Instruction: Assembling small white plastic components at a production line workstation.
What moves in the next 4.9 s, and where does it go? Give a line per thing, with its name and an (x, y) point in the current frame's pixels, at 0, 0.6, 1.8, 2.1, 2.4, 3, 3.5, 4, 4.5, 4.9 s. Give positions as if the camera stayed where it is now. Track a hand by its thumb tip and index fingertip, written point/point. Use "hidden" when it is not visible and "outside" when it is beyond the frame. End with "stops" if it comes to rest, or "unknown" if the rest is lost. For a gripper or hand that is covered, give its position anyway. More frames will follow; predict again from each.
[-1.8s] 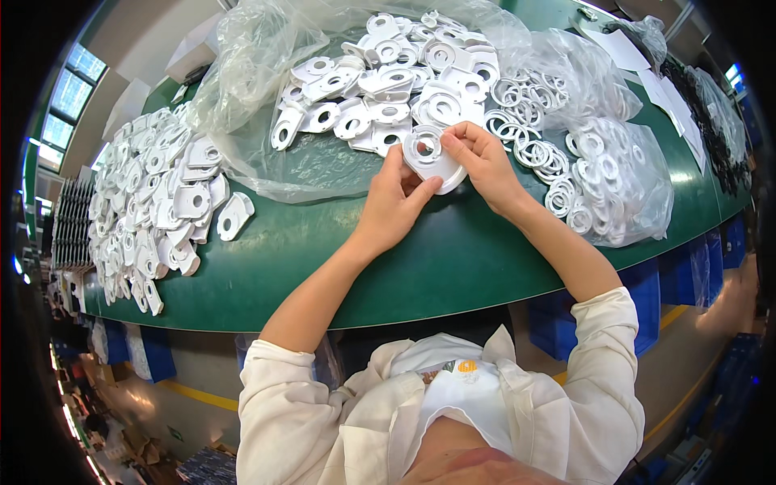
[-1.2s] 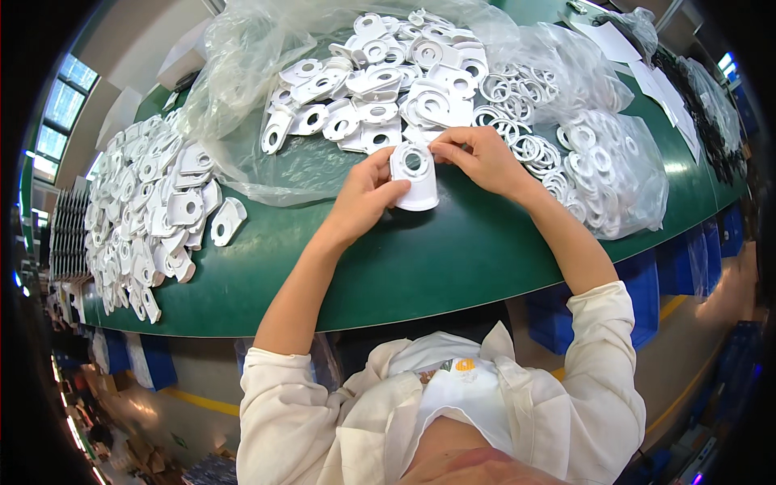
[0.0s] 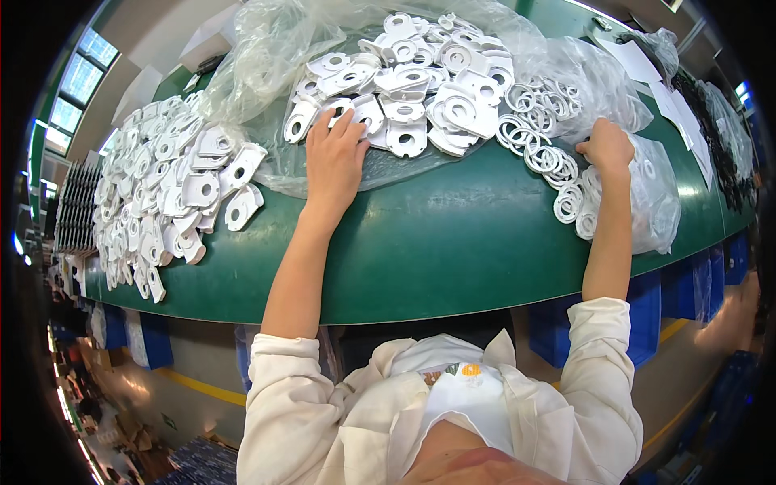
white plastic housing: (366, 115) (398, 156) (435, 160) (434, 166) (434, 165) (433, 171) (448, 194) (444, 207) (456, 174) (454, 186)
flat white plastic ring: hidden (492, 126) (434, 146) (435, 153) (435, 153) hidden hidden hidden hidden hidden
thin white split ring: hidden hidden (521, 99) (446, 139) (434, 152) (436, 156) (455, 181) (451, 194) (447, 167) (443, 183)
left hand: (363, 142)/(360, 127) (372, 129)/(381, 137) (432, 172)/(441, 144) (434, 179)/(441, 151) (433, 178)/(440, 152) (436, 170)/(443, 157) (454, 188)/(458, 177) (437, 177)/(429, 191) (435, 160)/(441, 162) (432, 166)/(430, 180)
right hand: (584, 150)/(598, 138) (512, 113)/(508, 119) (533, 100)/(535, 100) (471, 148)/(463, 136) (465, 171)/(448, 162) (460, 172)/(448, 161) (459, 161)/(452, 160) (451, 171)/(457, 172) (455, 149)/(444, 147) (450, 168)/(440, 162)

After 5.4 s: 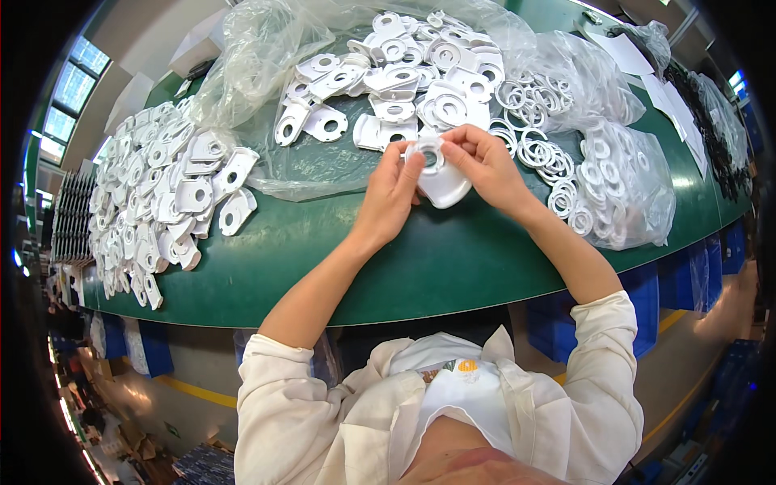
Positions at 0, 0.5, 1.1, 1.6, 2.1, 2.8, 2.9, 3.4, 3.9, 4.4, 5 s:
white plastic housing: (235, 171) (235, 171) (232, 182) (230, 191) hidden hidden hidden hidden hidden hidden hidden
white plastic housing: (438, 172) (450, 173) (260, 130) hidden hidden hidden hidden hidden hidden hidden hidden
white plastic housing: (291, 125) (291, 125) (291, 125) (291, 125) (291, 125) (297, 134) (306, 120) (420, 169) (430, 176) (434, 175) (441, 182)
thin white split ring: (428, 158) (452, 158) hidden hidden hidden hidden hidden hidden hidden hidden hidden
flat white plastic ring: hidden hidden hidden hidden hidden hidden hidden hidden hidden (570, 106) (439, 169)
left hand: (425, 159)/(422, 159) (444, 192)/(428, 167) (262, 138)/(248, 142) (236, 178)/(227, 179) (198, 144)/(171, 135) (273, 133)/(282, 119) (275, 126)/(288, 116) (417, 161)/(413, 143) (421, 158)/(436, 151) (408, 147)/(447, 153) (432, 163)/(452, 162)
right hand: (443, 147)/(438, 146) (442, 165)/(458, 153) (456, 157)/(449, 148) (453, 163)/(448, 156) (454, 166)/(449, 161) (532, 103)/(531, 98) (561, 116)/(562, 111) (592, 141)/(593, 117) (607, 132)/(605, 118) (581, 95)/(584, 93) (451, 157)/(443, 143)

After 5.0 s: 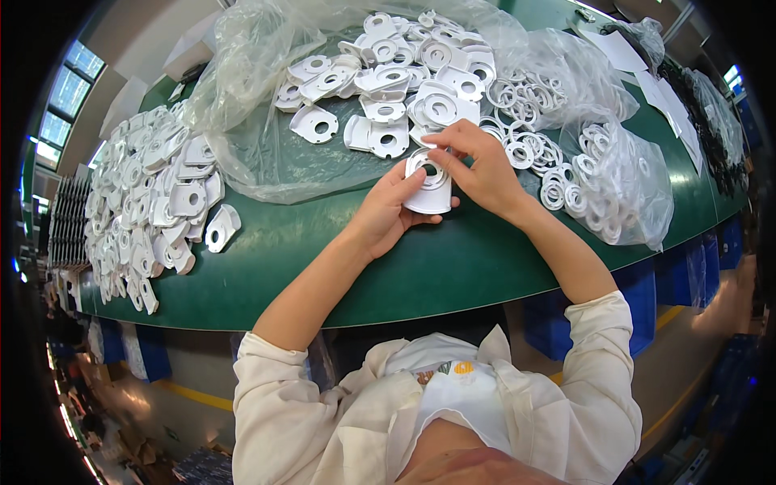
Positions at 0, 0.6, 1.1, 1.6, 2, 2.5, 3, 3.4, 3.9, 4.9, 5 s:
white plastic housing: (428, 182) (418, 175) (406, 168) (412, 169) (421, 172) (429, 180) (437, 191) (436, 191) (437, 189) (431, 205) (425, 174)
flat white plastic ring: (426, 169) (417, 161) (404, 156) (412, 156) (422, 158) (432, 166) hidden hidden hidden hidden hidden
flat white plastic ring: (519, 154) (521, 154) (479, 173) (482, 187) stops
thin white split ring: hidden hidden hidden (485, 141) (527, 70) (461, 151) (442, 175) (442, 174) (442, 173) (438, 192) (424, 159)
left hand: (419, 162)/(439, 161) (413, 157)/(427, 155) (408, 162)/(414, 152) (419, 175)/(421, 154) (430, 189)/(428, 156) (436, 195)/(438, 161) (439, 195)/(448, 165) (437, 185)/(445, 165) (437, 185)/(446, 164) (421, 175)/(420, 184) (408, 160)/(412, 161)
right hand: (438, 156)/(429, 142) (522, 153)/(517, 138) (482, 190)/(482, 176) (487, 142)/(495, 136) (541, 79)/(537, 72) (464, 136)/(447, 127) (438, 169)/(429, 161) (440, 162)/(431, 152) (440, 162)/(430, 151) (436, 173)/(442, 173) (442, 142)/(432, 142)

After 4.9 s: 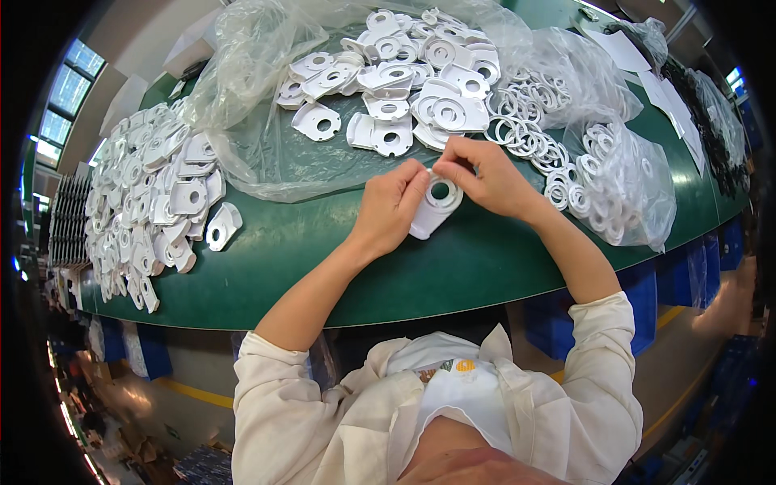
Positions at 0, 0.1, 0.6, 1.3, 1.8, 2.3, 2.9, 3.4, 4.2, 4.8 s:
white plastic housing: (434, 205) (428, 174) (443, 181) (431, 158) (431, 172) hidden hidden hidden hidden hidden
white plastic housing: (456, 114) (456, 114) (456, 114) (456, 114) (456, 114) (456, 114) (456, 114) (456, 114) (451, 116) (421, 157)
flat white plastic ring: (486, 187) (486, 187) (486, 187) (486, 187) (486, 187) (486, 187) (487, 187) (461, 180) (426, 149) (409, 145)
thin white split ring: (441, 192) (428, 158) (434, 180) (423, 145) (430, 156) hidden hidden hidden hidden hidden
flat white plastic ring: hidden hidden hidden hidden hidden hidden (514, 188) (486, 177) (519, 224) (519, 224)
left hand: (424, 175)/(423, 183) (412, 160)/(415, 160) (421, 166)/(425, 174) (431, 169)/(424, 152) (431, 191)/(430, 160) (159, 146)/(175, 131) (483, 201)/(490, 185) (452, 180)/(450, 165) (421, 142)/(416, 135) (410, 138)/(406, 131)
right hand: (440, 172)/(445, 172) (446, 141)/(436, 141) (441, 162)/(429, 160) (443, 142)/(441, 141) (445, 168)/(446, 150) (568, 132)/(570, 125) (532, 167)/(531, 161) (491, 180)/(498, 168) (471, 131)/(475, 103) (447, 161)/(439, 154)

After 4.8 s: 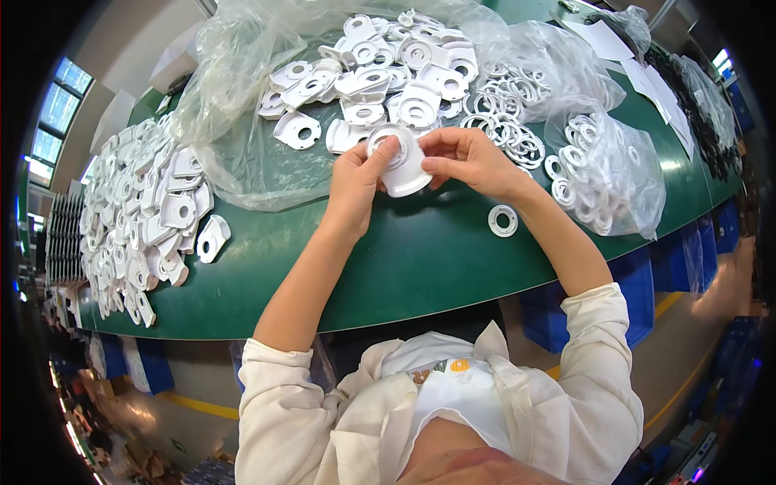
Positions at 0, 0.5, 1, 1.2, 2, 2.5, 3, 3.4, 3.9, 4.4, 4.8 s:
white plastic housing: (398, 160) (413, 170) (411, 159) (411, 161) (428, 176) (429, 194) (438, 155) (436, 176) (423, 152) (425, 173) (259, 99)
flat white plastic ring: (388, 148) (409, 155) hidden hidden hidden hidden hidden hidden hidden hidden hidden
thin white split ring: (478, 129) (477, 130) (412, 145) (412, 146) (434, 160) (433, 181) (429, 150) (426, 175) (417, 138) (424, 157) hidden
left hand: (389, 141)/(386, 134) (402, 152)/(423, 146) (409, 174)/(418, 143) (408, 172)/(417, 142) (431, 174)/(436, 151) (422, 165)/(416, 174) (424, 155)/(427, 155) (414, 157)/(415, 164) (431, 167)/(414, 156) (427, 188)/(421, 164) (262, 117)/(274, 114)
right hand: (426, 162)/(419, 156) (480, 114)/(481, 110) (448, 158)/(431, 151) (452, 160)/(431, 155) (439, 144)/(429, 135) (435, 161)/(442, 162) (446, 129)/(435, 133) (433, 155)/(428, 155) (436, 133)/(431, 137) (434, 164)/(439, 157) (492, 211)/(480, 193)

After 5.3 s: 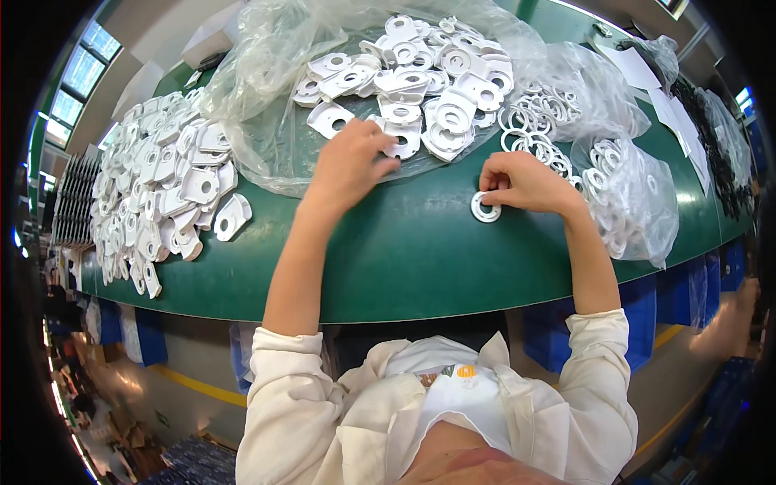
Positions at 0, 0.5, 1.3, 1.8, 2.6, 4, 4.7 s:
white plastic housing: (401, 141) (424, 145) (445, 179) (455, 191) (452, 189) (460, 182) (455, 171)
white plastic housing: (375, 129) (384, 156) stops
flat white plastic ring: (486, 206) (462, 164) (450, 164) hidden hidden hidden hidden
thin white split ring: hidden hidden (514, 124) (461, 177) (459, 176) (450, 180) (451, 156)
left hand: (391, 151)/(389, 137) (403, 124)/(427, 137) (443, 158)/(457, 163) (460, 200)/(466, 174) (455, 195)/(463, 171) (439, 162)/(442, 170) (456, 184)/(441, 165)
right hand: (488, 202)/(492, 191) (469, 160)/(467, 145) (519, 124)/(522, 118) (463, 171)/(456, 163) (464, 160)/(456, 152) (462, 162)/(454, 158) (464, 146)/(465, 152)

